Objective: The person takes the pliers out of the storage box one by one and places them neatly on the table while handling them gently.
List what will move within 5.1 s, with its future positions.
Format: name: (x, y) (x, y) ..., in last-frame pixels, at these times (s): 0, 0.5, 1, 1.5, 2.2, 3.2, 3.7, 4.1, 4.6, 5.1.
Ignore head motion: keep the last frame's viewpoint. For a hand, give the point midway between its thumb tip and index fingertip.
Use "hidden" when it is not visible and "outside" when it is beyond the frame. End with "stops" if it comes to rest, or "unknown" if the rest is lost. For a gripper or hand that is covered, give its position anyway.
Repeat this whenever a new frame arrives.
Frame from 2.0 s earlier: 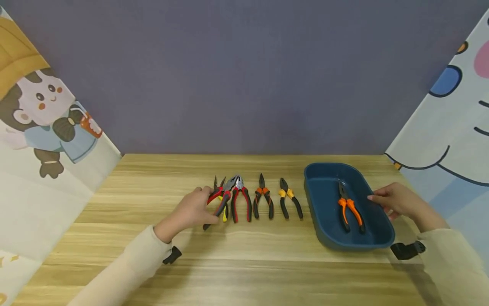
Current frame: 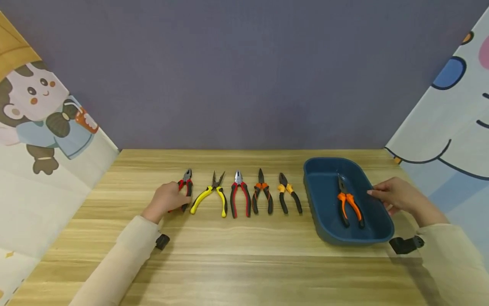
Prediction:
left hand: (186, 202) (186, 200) (187, 201) (184, 196) (216, 183) (275, 187) (306, 188) (329, 194) (348, 212) (358, 217)

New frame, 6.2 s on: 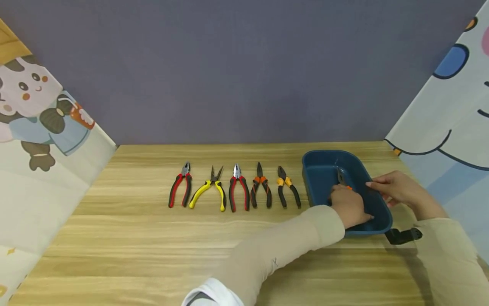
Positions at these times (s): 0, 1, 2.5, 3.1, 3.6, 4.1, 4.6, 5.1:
orange long-nose pliers with black handle tips: (345, 189) (345, 188) (338, 188) (341, 188) (344, 181) (332, 178) (307, 178) (281, 178)
left hand: (367, 212) (359, 209) (347, 208) (345, 203) (344, 196) (331, 194) (307, 196) (282, 196)

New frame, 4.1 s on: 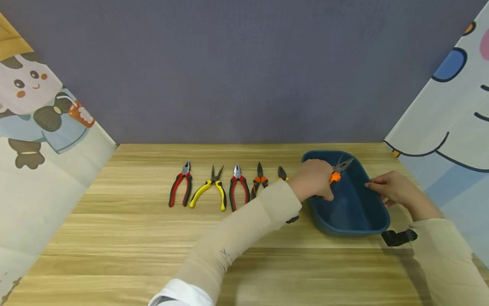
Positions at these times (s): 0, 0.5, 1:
orange long-nose pliers with black handle tips: (332, 178) (308, 178) (281, 178)
left hand: (332, 194) (308, 196) (283, 196)

